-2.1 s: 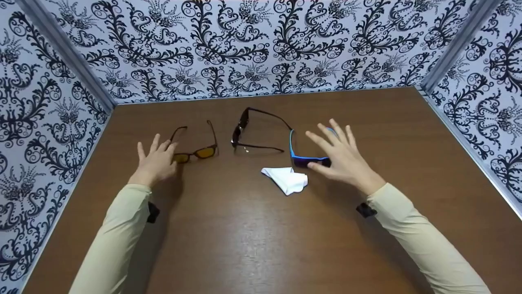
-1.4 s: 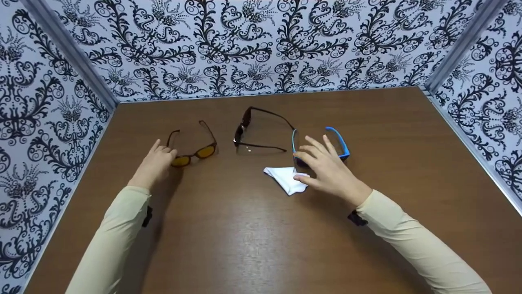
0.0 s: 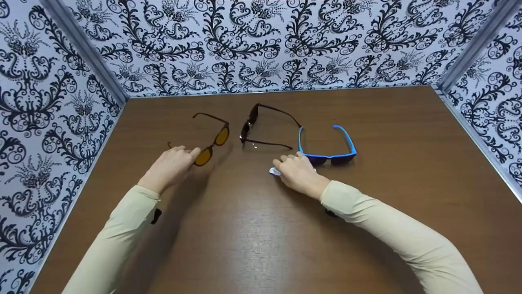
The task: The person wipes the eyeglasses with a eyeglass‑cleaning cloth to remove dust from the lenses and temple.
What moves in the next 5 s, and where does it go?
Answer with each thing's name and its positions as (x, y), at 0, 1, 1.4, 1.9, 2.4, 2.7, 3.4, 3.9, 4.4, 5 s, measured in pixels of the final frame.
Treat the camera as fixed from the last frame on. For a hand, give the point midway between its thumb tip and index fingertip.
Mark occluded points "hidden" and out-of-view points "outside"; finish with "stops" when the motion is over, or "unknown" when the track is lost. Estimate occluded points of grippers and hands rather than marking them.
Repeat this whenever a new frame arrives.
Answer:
brown-framed glasses with amber lenses: (212, 145) (242, 143) (258, 144) (274, 143) (276, 141) (275, 139) (276, 141) (278, 140) (278, 137) (284, 136)
white cleaning cloth: (276, 171) (280, 165) (283, 163) (282, 160) (275, 178) (281, 156) (285, 166) (287, 170) stops
left hand: (195, 163) (219, 163) (239, 166) (259, 165) (261, 163) (258, 162) (256, 160) (257, 159) (256, 154) (262, 152)
right hand: (282, 172) (283, 166) (281, 159) (278, 153) (268, 163) (276, 148) (277, 153) (278, 155) (273, 160) (275, 161)

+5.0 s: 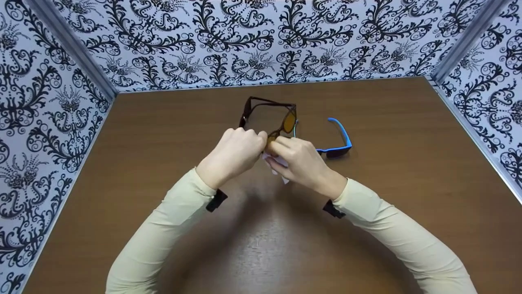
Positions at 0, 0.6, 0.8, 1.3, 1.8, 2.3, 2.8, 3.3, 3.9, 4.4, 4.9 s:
brown-framed glasses with amber lenses: (280, 130) (283, 127) (282, 129) (285, 132) (281, 133) (291, 141) (290, 138) (291, 139) (290, 141) stops
white cleaning cloth: (279, 166) (280, 163) (282, 162) (281, 163) (303, 155) (313, 144) (309, 152) (307, 150) (314, 146) (299, 161) (313, 152)
left hand: (258, 147) (261, 148) (258, 149) (261, 151) (257, 150) (263, 158) (264, 157) (264, 157) (261, 161) stops
right hand: (271, 156) (272, 150) (273, 151) (275, 152) (303, 140) (312, 127) (306, 136) (305, 134) (313, 130) (297, 150) (312, 134)

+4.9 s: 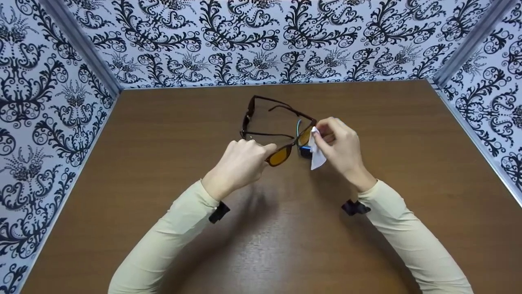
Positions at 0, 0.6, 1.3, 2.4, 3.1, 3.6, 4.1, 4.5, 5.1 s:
brown-framed glasses with amber lenses: (294, 143) (292, 143) (295, 144) (295, 136) (286, 106) (280, 115) (283, 137) (284, 136) (292, 142)
white cleaning cloth: (316, 151) (309, 158) (307, 159) (310, 162) (305, 169) (303, 170) (298, 172) (295, 173) (289, 164)
left hand: (267, 159) (264, 158) (267, 160) (268, 157) (269, 133) (260, 135) (262, 150) (264, 156) (271, 166)
right hand: (316, 133) (307, 142) (306, 146) (308, 148) (304, 157) (301, 159) (296, 160) (292, 162) (291, 151)

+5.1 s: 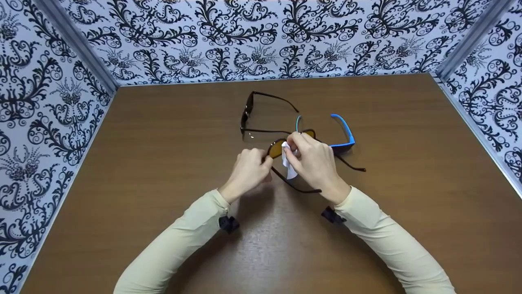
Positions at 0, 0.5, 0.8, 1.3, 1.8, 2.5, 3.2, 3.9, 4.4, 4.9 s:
white cleaning cloth: (288, 162) (282, 158) (289, 161) (288, 161) (295, 165) (294, 171) (289, 164) (294, 165) (307, 156) (311, 150)
right hand: (290, 149) (280, 156) (287, 154) (282, 154) (291, 152) (288, 158) (283, 158) (292, 150) (308, 142) (313, 134)

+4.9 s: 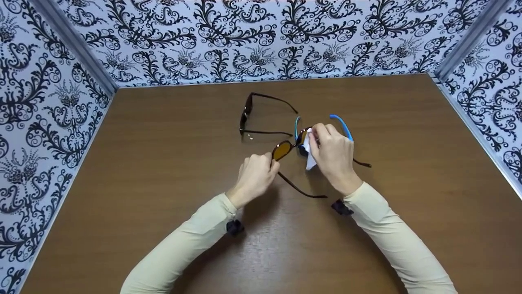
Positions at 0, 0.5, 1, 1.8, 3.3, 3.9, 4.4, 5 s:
brown-framed glasses with amber lenses: (294, 145) (294, 143) (295, 144) (295, 144) (298, 144) (294, 145) (280, 142) (262, 134)
white cleaning cloth: (310, 151) (307, 158) (310, 148) (311, 146) (308, 158) (311, 151) (312, 150) (344, 144)
left hand: (274, 167) (271, 167) (274, 169) (275, 169) (278, 169) (273, 168) (261, 164) (243, 158)
right hand: (313, 135) (308, 142) (313, 135) (314, 133) (311, 143) (318, 137) (324, 135) (357, 128)

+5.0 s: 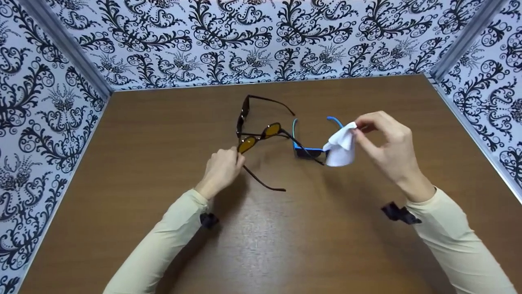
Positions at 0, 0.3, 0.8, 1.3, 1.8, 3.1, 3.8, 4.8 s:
brown-framed glasses with amber lenses: (259, 137) (260, 133) (269, 130) (283, 133) (278, 128) (257, 122) (264, 130) (282, 141)
white cleaning cloth: (341, 146) (332, 160) (317, 154) (320, 143) (319, 151) (311, 187) (310, 193) (308, 160)
left hand: (240, 161) (239, 155) (246, 150) (257, 150) (251, 145) (232, 140) (237, 145) (251, 156)
right hand: (355, 130) (341, 143) (325, 140) (328, 129) (327, 140) (318, 181) (313, 174) (319, 147)

